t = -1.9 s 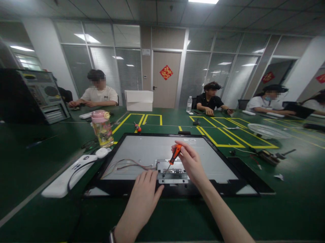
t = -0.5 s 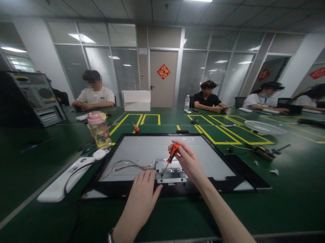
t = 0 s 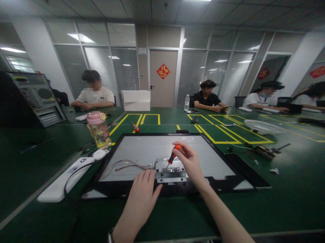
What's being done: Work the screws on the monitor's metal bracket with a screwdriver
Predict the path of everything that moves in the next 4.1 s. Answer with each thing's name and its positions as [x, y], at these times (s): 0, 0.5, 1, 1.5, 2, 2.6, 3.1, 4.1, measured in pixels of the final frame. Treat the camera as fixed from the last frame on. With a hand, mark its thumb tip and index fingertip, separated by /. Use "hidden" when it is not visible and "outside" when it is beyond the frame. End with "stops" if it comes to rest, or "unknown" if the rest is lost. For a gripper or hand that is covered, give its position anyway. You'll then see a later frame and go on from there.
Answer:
right hand: [174, 149]/[172, 145] [179, 146]/[173, 140] [179, 146]/[173, 140] [180, 145]/[173, 142] [179, 146]/[173, 142] [180, 146]/[173, 144] [181, 145]/[174, 141] [177, 147]/[173, 146]

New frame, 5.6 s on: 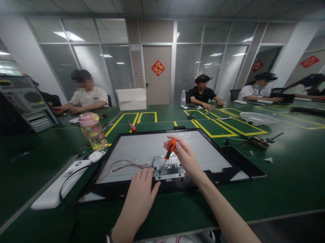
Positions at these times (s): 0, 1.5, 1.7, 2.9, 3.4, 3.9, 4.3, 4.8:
right hand: [176, 141]/[168, 138] [175, 143]/[168, 138] [172, 145]/[169, 142] [171, 146]/[170, 143] [176, 143]/[169, 140] [170, 148]/[171, 145] [176, 143]/[170, 141] [176, 142]/[172, 140]

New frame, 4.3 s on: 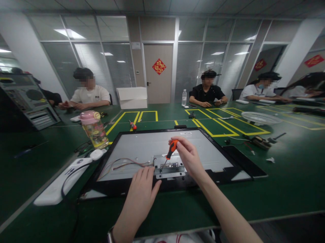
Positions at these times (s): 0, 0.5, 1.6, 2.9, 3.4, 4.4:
right hand: [177, 142]/[172, 139] [177, 141]/[173, 139] [174, 144]/[170, 141] [172, 146]/[173, 146] [175, 143]/[171, 143] [176, 141]/[172, 136]

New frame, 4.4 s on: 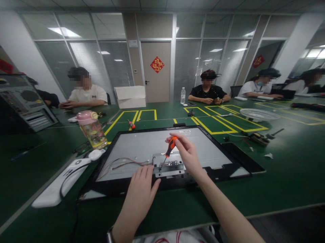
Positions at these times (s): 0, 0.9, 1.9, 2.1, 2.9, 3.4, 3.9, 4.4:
right hand: [175, 139]/[170, 135] [176, 139]/[170, 132] [170, 144]/[169, 139] [172, 143]/[169, 140] [175, 140]/[169, 135] [170, 144]/[169, 139] stops

